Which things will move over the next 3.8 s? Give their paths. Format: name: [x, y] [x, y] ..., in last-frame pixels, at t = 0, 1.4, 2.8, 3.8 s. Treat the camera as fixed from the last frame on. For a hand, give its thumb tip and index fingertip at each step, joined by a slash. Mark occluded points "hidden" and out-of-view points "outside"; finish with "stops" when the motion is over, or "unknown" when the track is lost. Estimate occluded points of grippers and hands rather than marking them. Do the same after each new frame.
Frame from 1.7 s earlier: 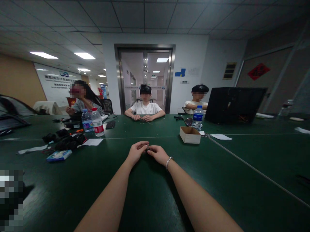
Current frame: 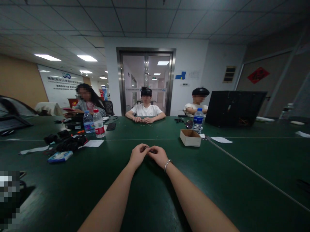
small black gadget with a metal part: [148, 150] [149, 154] [149, 154] [162, 199]
left hand: [149, 148]/[149, 147] [148, 149]/[149, 146] [147, 150]/[147, 146] [156, 198]/[152, 201]
right hand: [147, 152]/[148, 151] [147, 152]/[148, 153] [148, 149]/[149, 155] [160, 204]/[157, 195]

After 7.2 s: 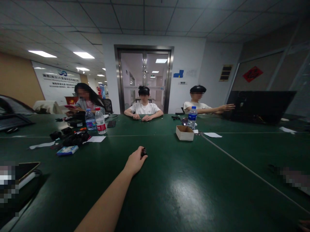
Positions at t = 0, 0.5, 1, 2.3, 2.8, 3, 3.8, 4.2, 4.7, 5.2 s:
small black gadget with a metal part: [143, 152] [145, 152] [144, 150] [148, 147] stops
left hand: [147, 155]/[146, 151] [146, 156]/[146, 149] [148, 151]/[148, 147] [147, 145]/[146, 145] [147, 145]/[146, 145] [146, 145]/[146, 146] [145, 145]/[145, 148] [145, 144]/[145, 149] [147, 146]/[146, 146] [148, 146]/[145, 143]

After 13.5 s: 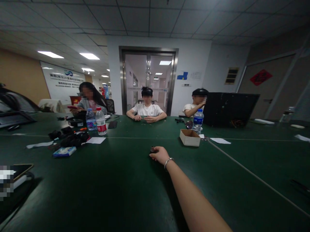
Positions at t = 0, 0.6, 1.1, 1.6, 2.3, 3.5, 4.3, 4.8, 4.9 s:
right hand: [150, 156]/[150, 152] [148, 154]/[148, 150] [150, 154]/[149, 150] [151, 154]/[149, 149] [152, 151]/[151, 147] [151, 150]/[151, 146] [152, 147]/[152, 147] stops

